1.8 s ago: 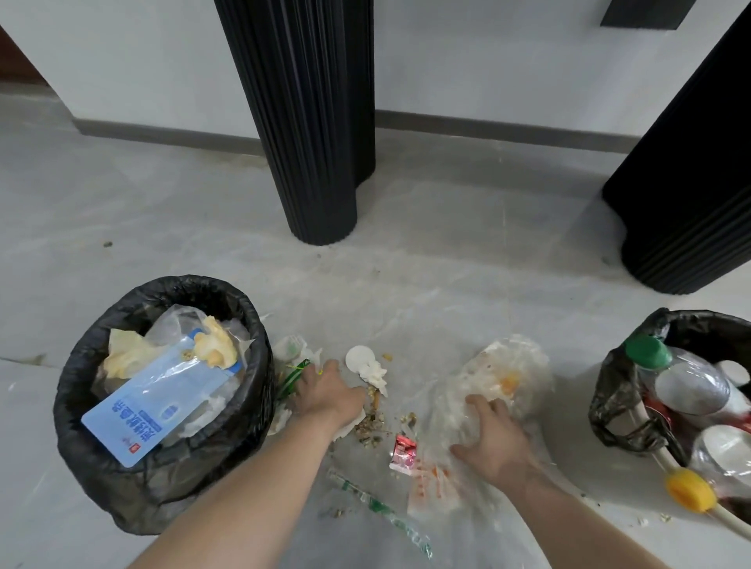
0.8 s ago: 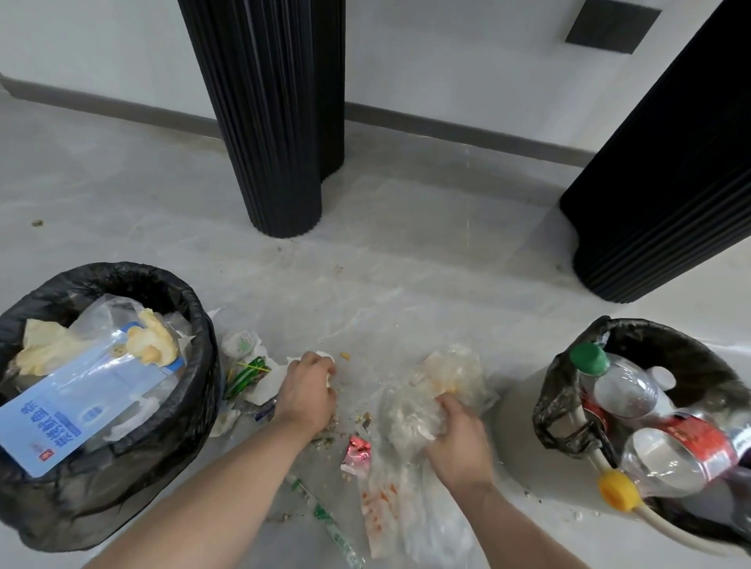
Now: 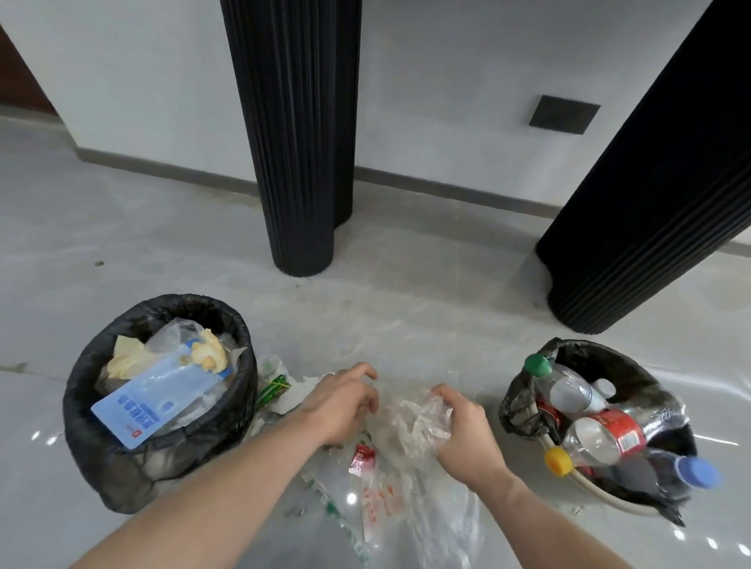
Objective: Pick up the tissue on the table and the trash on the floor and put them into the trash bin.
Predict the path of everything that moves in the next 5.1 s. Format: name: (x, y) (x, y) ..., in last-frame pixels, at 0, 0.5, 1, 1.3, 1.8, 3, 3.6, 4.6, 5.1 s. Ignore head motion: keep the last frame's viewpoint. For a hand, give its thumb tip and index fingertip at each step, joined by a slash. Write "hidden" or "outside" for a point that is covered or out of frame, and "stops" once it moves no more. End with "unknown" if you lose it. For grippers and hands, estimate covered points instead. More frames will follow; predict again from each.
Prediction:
stained clear plastic bag: (397, 411) (374, 432) (308, 409) (210, 328) (153, 355) (203, 368) (172, 378) stops
large clear plastic bag: (432, 475) (454, 505) (429, 459) (363, 398) (343, 404) (395, 445) (265, 316) (203, 365) (189, 356)
left hand: (359, 411)/(375, 411) (349, 378)/(359, 388) (273, 325)/(286, 340) (143, 240)/(158, 253) (85, 301)/(114, 299) (187, 388)/(213, 345) (18, 366)/(79, 315) (22, 353)/(85, 300) (38, 362)/(102, 309)
right hand: (429, 433)/(424, 415) (443, 432)/(442, 414) (417, 378)/(429, 376) (332, 288)/(344, 281) (304, 323)/(323, 295) (371, 388)/(371, 336) (231, 251)/(265, 212) (164, 399)/(181, 362) (171, 372)/(170, 325)

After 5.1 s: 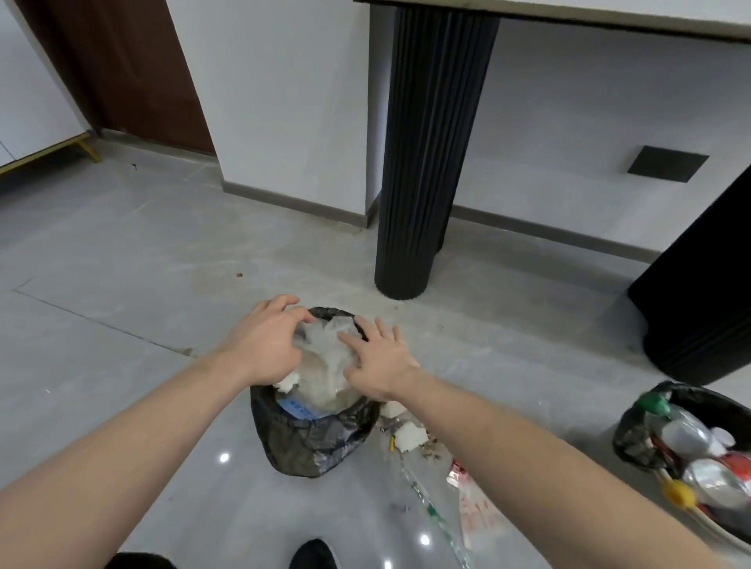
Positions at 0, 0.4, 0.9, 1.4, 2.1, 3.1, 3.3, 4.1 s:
large clear plastic bag: (325, 358) (329, 339) stops
clear wrapper with orange print: (479, 514) (479, 514) (479, 514) (477, 511) (468, 490) (461, 502) (479, 486) (508, 444)
green and yellow wrapper scraps: (388, 396) (388, 396) (388, 396) (388, 396) (389, 396) (423, 411) (435, 405) (357, 333)
left hand: (283, 346)/(312, 314) (387, 396)/(409, 378) (414, 493)/(418, 472) (419, 459)/(418, 424) (401, 419)/(399, 397) (401, 413)/(415, 410) (414, 406)/(426, 400) (336, 328)/(348, 313)
right hand: (347, 366)/(340, 330) (501, 443)/(496, 407) (491, 534)/(496, 493) (482, 529)/(492, 494) (487, 497)/(480, 480) (473, 500)/(464, 494) (499, 500)/(488, 495) (512, 438)/(526, 468)

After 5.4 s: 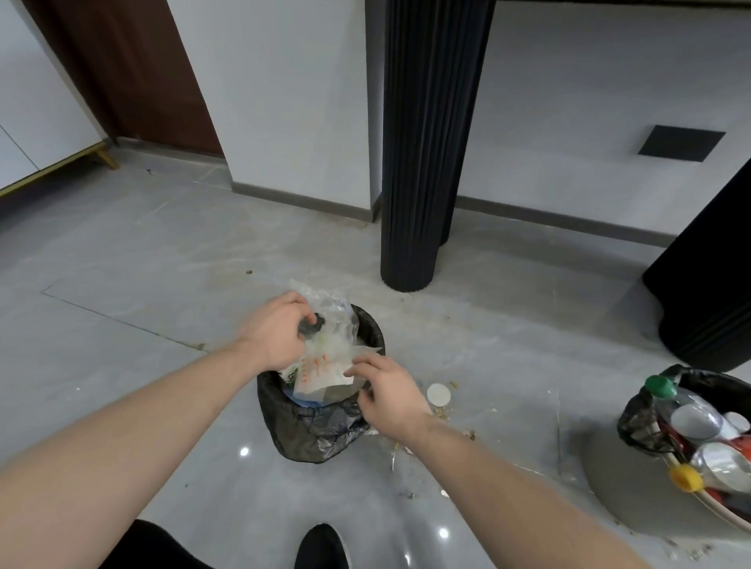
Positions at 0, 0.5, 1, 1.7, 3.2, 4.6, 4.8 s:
small red sachet: (454, 485) (454, 485) (454, 485) (457, 479) (471, 364) hidden hidden
long green-printed wrapper: (470, 483) (470, 483) (470, 483) (477, 492) (456, 363) (314, 364) (314, 364)
torn white paper scraps: (422, 434) (422, 434) (422, 434) (423, 432) (342, 332) (288, 370) (288, 370)
left hand: (294, 331)/(314, 321) (418, 443)/(429, 433) (418, 451)/(407, 427) (424, 436)/(416, 416) (329, 344)/(334, 334) (404, 471)/(391, 436) (406, 457)/(378, 419)
right hand: (368, 391)/(348, 372) (494, 479)/(492, 447) (461, 496)/(462, 470) (458, 488)/(458, 465) (457, 370)/(473, 360) (460, 437)/(466, 406) (434, 428)/(442, 389)

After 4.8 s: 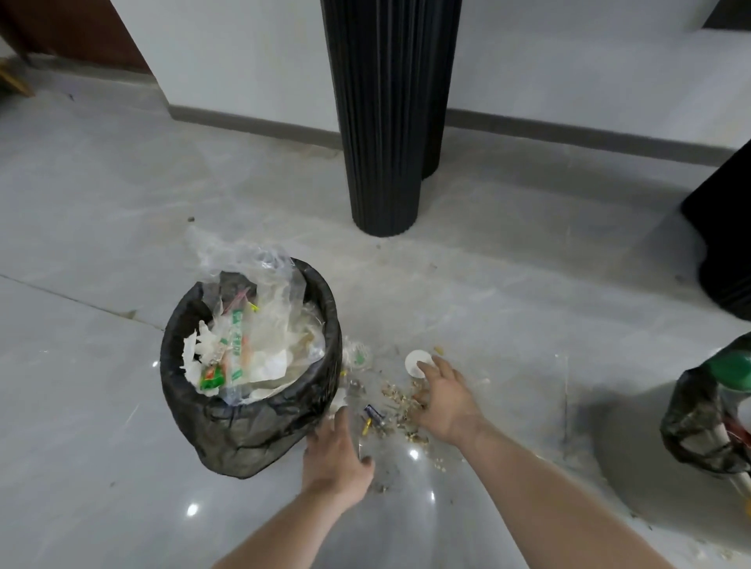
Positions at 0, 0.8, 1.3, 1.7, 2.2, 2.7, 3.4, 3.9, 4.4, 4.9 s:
white round disc: (418, 364) (429, 391) (423, 398) (420, 413) (428, 424) (458, 437) (323, 300) (237, 344) hidden hidden
crumpled white tissue: (337, 402) (376, 398) (377, 399) (377, 399) (382, 412) (402, 397) (243, 326) (198, 357) hidden hidden
left hand: (372, 450)/(339, 402) (388, 427)/(381, 376) (372, 407)/(374, 347) (356, 416)/(378, 372) (379, 425)/(382, 387) (398, 408)/(404, 358) (244, 340)/(226, 283) (168, 340)/(195, 290) (214, 429)/(255, 391) (268, 400)/(297, 374)
right hand: (409, 412)/(421, 360) (416, 435)/(419, 385) (414, 432)/(423, 382) (416, 430)/(416, 393) (426, 436)/(427, 401) (442, 460)/(459, 432) (303, 318)/(334, 289) (294, 323)/(312, 286) (408, 405)/(412, 375) (382, 459)/(375, 429)

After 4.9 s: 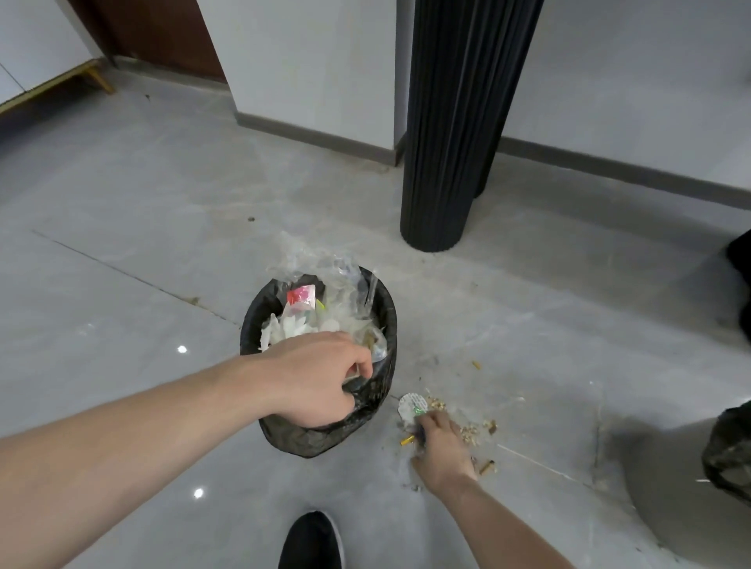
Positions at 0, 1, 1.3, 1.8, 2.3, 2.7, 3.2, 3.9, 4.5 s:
round patterned foil lid: (412, 407) (412, 407) (412, 407) (412, 407) (412, 407) (404, 411) (412, 390) (431, 346) (417, 451)
small blue battery: (430, 428) (430, 428) (445, 406) (446, 406) (423, 397) hidden hidden (416, 414) (416, 414)
left hand: (352, 389)/(375, 370) (303, 357)/(330, 341) (322, 365)/(345, 347) (342, 370)/(362, 355) (345, 370)/(366, 354) (345, 373)/(365, 354) (341, 372)/(363, 353) (300, 343)/(327, 318) (338, 368)/(376, 336)
right hand: (422, 459)/(416, 431) (470, 451)/(461, 445) (466, 423)/(452, 416) (463, 423)/(442, 400) (434, 407)/(422, 402) (403, 425)/(402, 393) (424, 411)/(410, 398) (431, 349)/(421, 339) (428, 372)/(419, 348)

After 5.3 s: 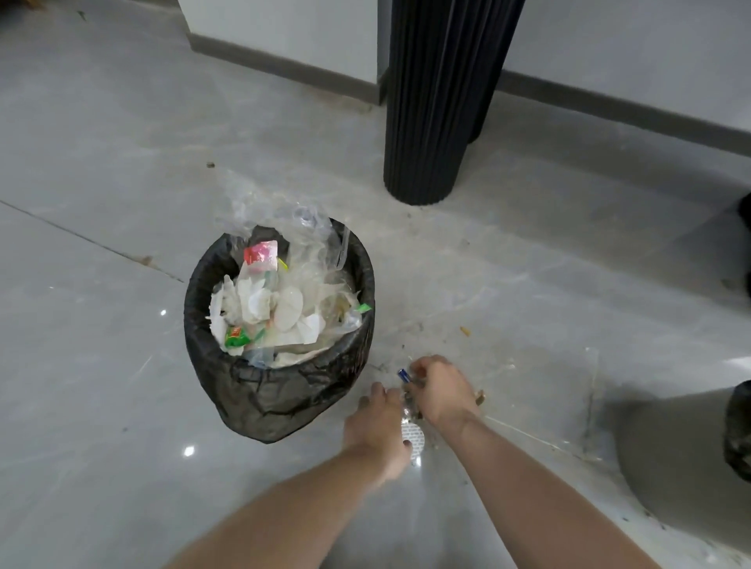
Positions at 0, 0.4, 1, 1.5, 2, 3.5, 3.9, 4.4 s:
round patterned foil lid: (411, 440) (413, 439) (417, 454) (390, 384) (263, 346) stops
small blue battery: (406, 377) (423, 386) (470, 420) (489, 386) (319, 308) hidden hidden hidden
left hand: (411, 439)/(395, 399) (412, 431)/(401, 409) (413, 452)/(415, 434) (384, 381)/(380, 380) (248, 320)/(231, 263) (383, 419)/(386, 401) (376, 432)/(386, 414) (294, 463)/(330, 446)
right hand: (411, 384)/(413, 375) (432, 395)/(430, 391) (467, 422)/(473, 422) (501, 395)/(494, 388) (341, 318)/(337, 310) (420, 403)/(413, 379) (437, 414)/(422, 414) (391, 331)/(370, 320)

